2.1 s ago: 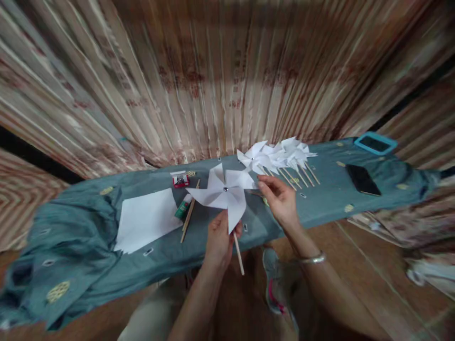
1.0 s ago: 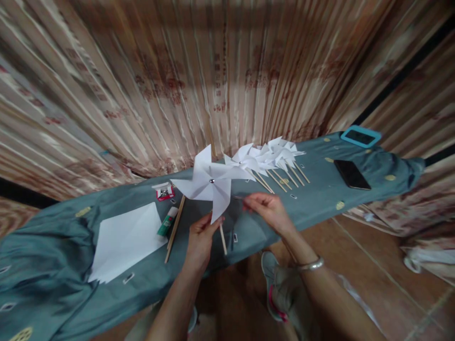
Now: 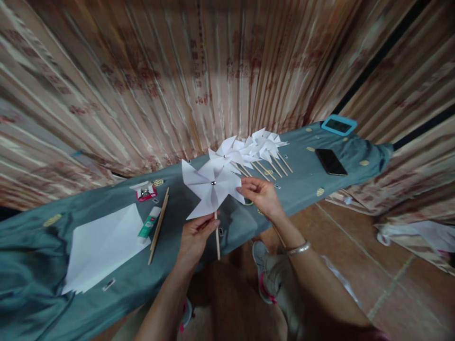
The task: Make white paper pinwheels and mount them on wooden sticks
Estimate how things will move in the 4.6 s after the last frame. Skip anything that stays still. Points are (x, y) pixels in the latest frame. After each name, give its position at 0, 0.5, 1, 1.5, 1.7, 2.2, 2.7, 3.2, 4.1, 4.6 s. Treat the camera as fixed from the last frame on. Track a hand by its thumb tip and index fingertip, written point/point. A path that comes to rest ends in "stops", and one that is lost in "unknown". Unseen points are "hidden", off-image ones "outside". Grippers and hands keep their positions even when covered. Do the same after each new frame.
white paper pinwheel on a wooden stick: (213, 187) (209, 185) (205, 185) (210, 184) (208, 184) (207, 185) (208, 186) (195, 182) (218, 178) (215, 178)
left hand: (222, 221)/(217, 214) (217, 218)/(213, 211) (213, 218)/(209, 213) (216, 218)/(212, 213) (214, 218)/(209, 211) (213, 219)/(210, 211) (214, 221)/(211, 212) (208, 215)/(203, 209) (221, 226)/(219, 219) (219, 222)/(216, 216)
right hand: (234, 191)/(237, 183) (219, 210)/(221, 202) (229, 198)/(230, 202) (231, 193)/(228, 180) (230, 195)/(226, 184) (225, 201)/(222, 192) (226, 198)/(224, 191) (206, 251)/(214, 250) (238, 187)/(241, 177) (224, 198)/(228, 193)

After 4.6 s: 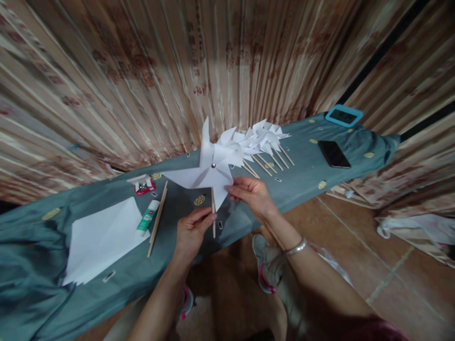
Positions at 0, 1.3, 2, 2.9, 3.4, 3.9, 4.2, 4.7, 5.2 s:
white paper pinwheel on a wooden stick: (213, 170) (214, 167) (186, 157) (213, 152) (213, 151) (214, 153) (213, 153) (213, 153) (211, 148)
left hand: (218, 215)/(215, 209) (215, 214)/(215, 208) (208, 201)/(205, 196) (197, 203)/(197, 194) (197, 205)/(196, 196) (195, 206)/(193, 197) stops
right hand: (223, 190)/(227, 186) (205, 214)/(206, 221) (206, 214)/(206, 218) (235, 180)/(243, 182) (240, 176)/(245, 180) (244, 176)/(247, 179) (244, 175)/(246, 178) (244, 174)/(246, 176) (245, 169)/(246, 172)

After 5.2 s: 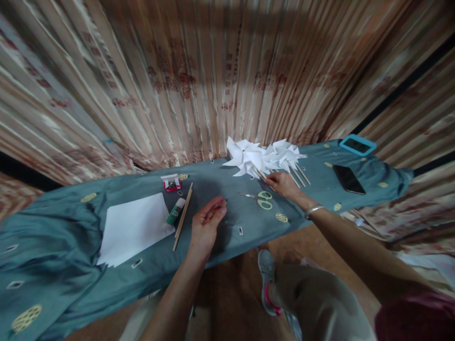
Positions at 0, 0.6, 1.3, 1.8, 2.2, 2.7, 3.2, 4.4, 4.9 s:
white paper pinwheel on a wooden stick: (244, 157) (300, 127) (303, 153) (300, 156) stops
left hand: (228, 207)/(223, 198) (228, 208)/(224, 200) (231, 210)/(226, 201) (230, 211)/(226, 203) (212, 215)/(211, 206) (159, 222)/(159, 212) (169, 230)/(167, 217) (148, 233)/(155, 232) (150, 234)/(152, 235)
right hand: (266, 180)/(265, 183) (309, 161)/(310, 165) (313, 173)/(315, 177) (309, 176)/(314, 179) (302, 178)/(304, 178) (216, 214)/(213, 217) (212, 216)/(210, 218) (209, 215)/(207, 217) (166, 233)/(161, 237)

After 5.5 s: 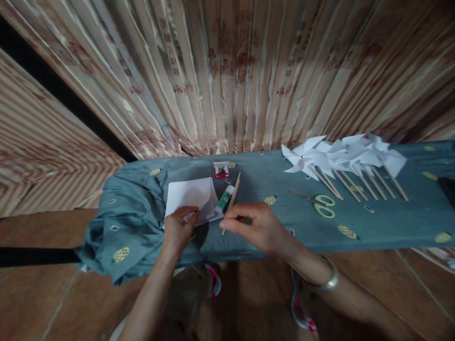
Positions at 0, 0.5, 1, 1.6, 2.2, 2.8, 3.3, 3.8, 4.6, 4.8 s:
square white paper sheet: (191, 199) (190, 199) (190, 200) (221, 204) (285, 215) (286, 210) (293, 219) (280, 225) (278, 210) (273, 210)
left hand: (197, 211)/(200, 210) (195, 213)/(195, 207) (190, 207)/(194, 206) (207, 216)/(214, 209) (276, 242)/(283, 232) (275, 230)/(276, 228) (271, 209)/(262, 209) (263, 221)/(245, 197) (265, 228)/(266, 212) (263, 229)/(267, 210)
right hand: (224, 228)/(225, 234) (204, 204)/(207, 204) (206, 198)/(210, 204) (235, 217)/(226, 214) (306, 244)/(294, 243) (303, 224)/(298, 227) (328, 200)/(310, 193) (317, 228)/(304, 206) (290, 209)/(287, 199) (282, 205)/(279, 195)

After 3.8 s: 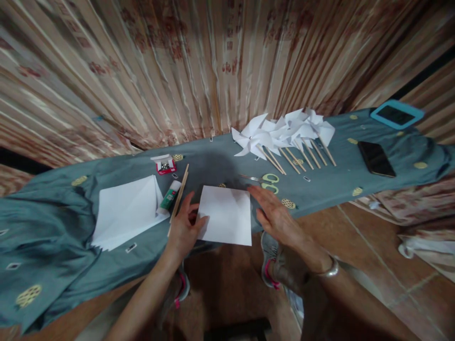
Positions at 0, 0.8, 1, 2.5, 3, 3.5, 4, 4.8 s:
square white paper sheet: (225, 215) (222, 201) (218, 202) (214, 202) stops
left hand: (209, 215)/(193, 193) (210, 222)/(212, 205) (208, 223)/(211, 203) (224, 240)/(225, 217) (225, 241)/(224, 217) (222, 240)/(223, 216) (225, 239)/(223, 217) (219, 238)/(223, 217)
right hand: (259, 210)/(246, 191) (232, 198)/(232, 187) (227, 195)/(225, 184) (218, 189)/(212, 186) (218, 189)/(212, 186) (218, 188)/(212, 185) (217, 189)/(211, 187) (229, 197)/(233, 179)

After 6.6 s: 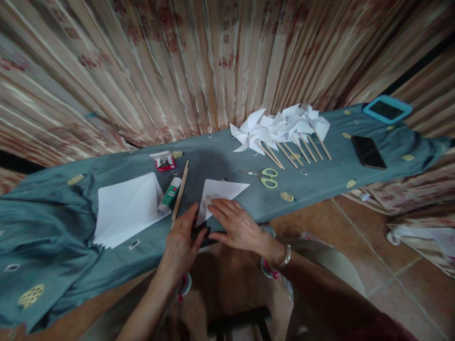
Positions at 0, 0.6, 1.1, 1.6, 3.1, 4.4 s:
square white paper sheet: (217, 196) (222, 213) (222, 209) stops
left hand: (204, 226)/(198, 206) (212, 218)/(218, 210) (214, 217)/(209, 200) (230, 236)/(235, 215) (229, 239)/(233, 217) (228, 239)/(232, 217)
right hand: (208, 237)/(207, 209) (224, 232)/(219, 234) (229, 201)/(229, 187) (230, 200)/(230, 188) (234, 196)/(230, 189) (230, 203)/(231, 195)

